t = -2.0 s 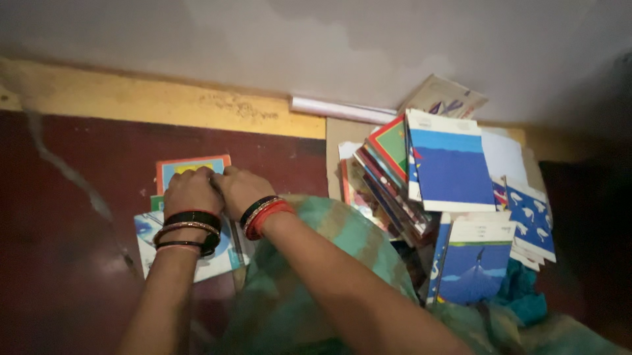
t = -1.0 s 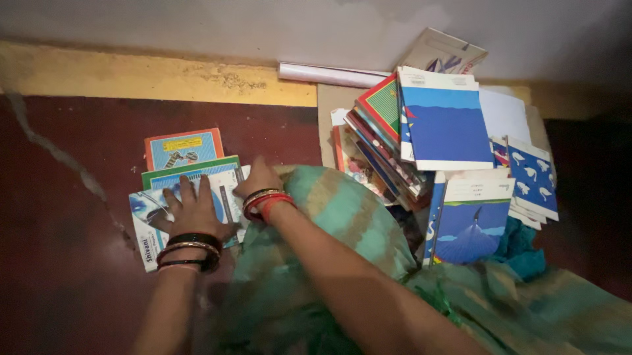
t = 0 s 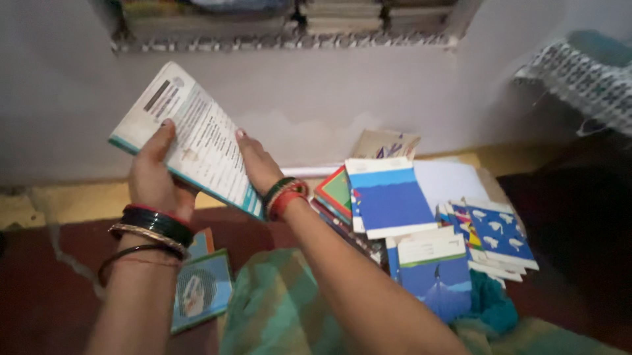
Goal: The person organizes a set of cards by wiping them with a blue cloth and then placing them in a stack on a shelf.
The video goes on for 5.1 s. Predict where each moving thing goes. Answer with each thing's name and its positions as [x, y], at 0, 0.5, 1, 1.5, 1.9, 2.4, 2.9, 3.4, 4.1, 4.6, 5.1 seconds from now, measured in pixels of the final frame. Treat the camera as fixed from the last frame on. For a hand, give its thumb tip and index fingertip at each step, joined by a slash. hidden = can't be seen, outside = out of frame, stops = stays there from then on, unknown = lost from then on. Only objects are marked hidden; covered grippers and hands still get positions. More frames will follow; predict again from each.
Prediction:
white and blue textbook: [193, 140] [236, 176] [334, 196] [385, 205] [380, 202] [361, 225] [358, 227] [360, 213] [411, 13] [374, 13] [370, 11]
left hand: [166, 126]/[178, 112] [207, 155]/[228, 162] [280, 175]/[296, 163] [345, 179]/[367, 174] [335, 174]/[345, 173] [355, 208]/[335, 185] [360, 211]/[358, 187] [355, 189]/[323, 171] [361, 19]/[356, 15] [325, 39]/[321, 37] [346, 30]/[324, 5]
right hand: [240, 130]/[239, 138] [219, 210]/[217, 192] [284, 209]/[288, 168] [369, 164]/[382, 138] [382, 168]/[396, 170] [364, 205]/[357, 209] [366, 205]/[356, 206] [368, 189]/[360, 191] [382, 93]/[415, 22] [372, 93]/[366, 36] [376, 70]/[369, 27]

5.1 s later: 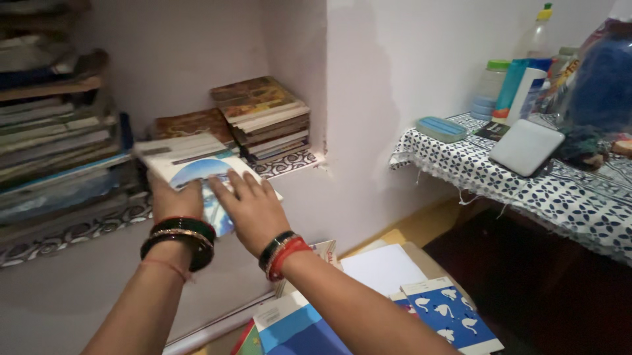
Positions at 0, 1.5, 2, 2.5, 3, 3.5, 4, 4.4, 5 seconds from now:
white and blue textbook: [197, 176] [196, 138] [195, 137] [201, 135] [196, 134] [201, 132] [196, 137] stops
left hand: [195, 179]/[164, 160] [175, 163]/[183, 159] [184, 166]/[182, 141] [191, 160]/[164, 156] [202, 171]/[173, 138] [211, 182]/[195, 144] [189, 192]/[181, 157] [106, 286]/[88, 243] outside
right hand: [240, 208]/[213, 176] [221, 163]/[213, 154] [221, 192]/[204, 154] [228, 176]/[245, 135] [216, 181]/[240, 138] [211, 183]/[216, 147] [198, 199]/[189, 159] [110, 290]/[92, 245] outside

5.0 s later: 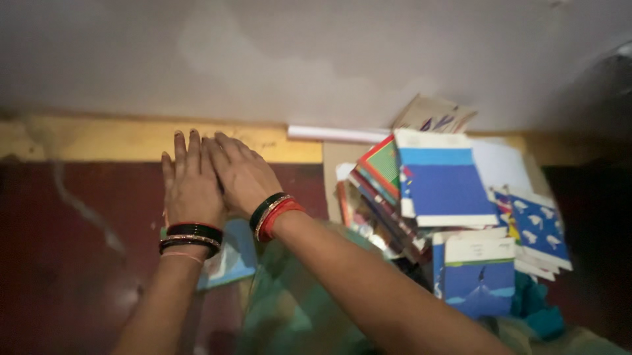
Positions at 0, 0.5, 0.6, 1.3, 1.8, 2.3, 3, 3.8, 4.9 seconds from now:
green book with red and green borders: [219, 254] [219, 254] [219, 254] [209, 249] [243, 187] [293, 133] outside outside outside
left hand: [222, 179]/[203, 137] [225, 263]/[205, 234] [229, 260]/[201, 234] [229, 245]/[188, 224] [200, 174]/[221, 170] [266, 124]/[284, 113] outside outside outside
right hand: [223, 178]/[212, 140] [230, 269]/[221, 237] [232, 266]/[225, 232] [232, 226]/[234, 215] [223, 236]/[219, 194] [320, 103]/[343, 92] [500, 49]/outside outside outside

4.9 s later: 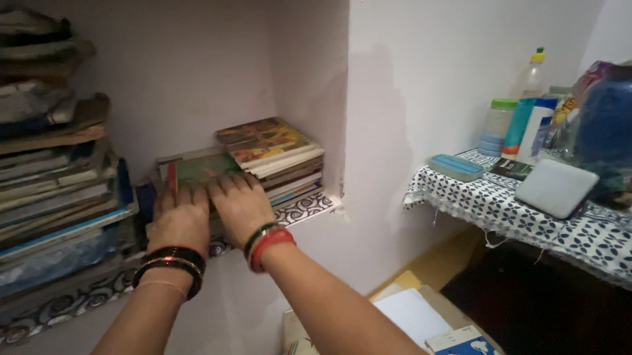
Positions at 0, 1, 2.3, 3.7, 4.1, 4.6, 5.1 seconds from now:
green book with red and green borders: [205, 175] [189, 164] [202, 163] stops
left hand: [196, 211]/[197, 186] [223, 213]/[200, 170] [139, 309]/[142, 278] outside outside outside outside
right hand: [221, 205]/[211, 181] [220, 203]/[211, 172] [159, 319]/[146, 278] outside outside outside outside

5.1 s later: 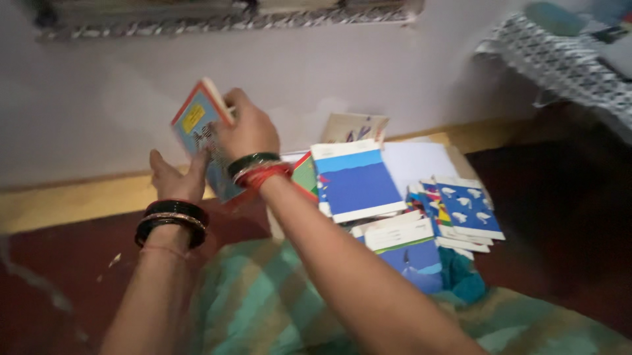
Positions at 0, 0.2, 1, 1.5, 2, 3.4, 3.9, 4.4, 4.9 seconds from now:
light blue book with orange border: [210, 141] [223, 105] outside outside outside outside outside outside hidden
left hand: [207, 145]/[146, 144] [209, 77]/[233, 87] outside outside outside [305, 21]/outside [301, 21]/outside [306, 160]/[304, 126] [333, 200]/[314, 184]
right hand: [209, 117]/[226, 101] [225, 119]/[221, 94] [328, 65]/outside [335, 24]/outside outside outside [303, 5]/outside [314, 147]/[320, 129] [341, 204]/[343, 188]

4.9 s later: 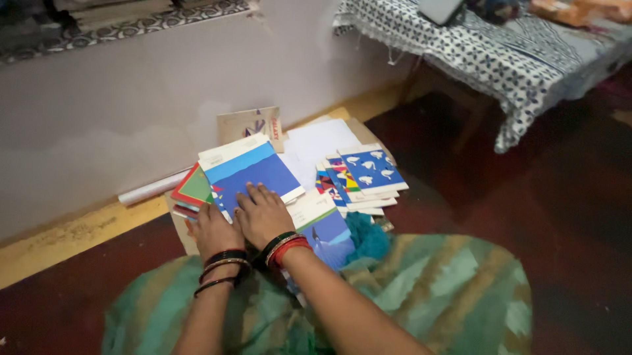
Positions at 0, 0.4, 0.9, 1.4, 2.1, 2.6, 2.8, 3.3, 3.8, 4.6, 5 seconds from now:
blue card with white borders: [252, 177] [249, 194] [265, 183] [284, 194] [294, 190] [272, 167] [247, 171] [242, 178] [237, 174] [235, 174] [252, 179]
teal cloth: [367, 237] [367, 237] [367, 237] [367, 237] [384, 226] [312, 199] [296, 174] [289, 167] [294, 158] [244, 201] [269, 203]
left hand: [236, 210]/[213, 201] [236, 220]/[223, 220] [266, 201]/[270, 195] [290, 209]/[286, 198] [301, 205]/[298, 191] [247, 167]/[264, 158] [234, 178]/[251, 163] [217, 179]/[245, 166] [209, 175]/[240, 154] [194, 169]/[213, 167] [207, 169]/[230, 162]
right hand: [240, 213]/[241, 197] [251, 243]/[242, 223] [289, 210]/[289, 192] [347, 238]/[348, 209] [356, 201]/[351, 185] [271, 202]/[258, 175] [269, 173]/[266, 146] [255, 163]/[247, 137] [275, 157]/[266, 131] [236, 211]/[220, 175] [242, 213]/[228, 175]

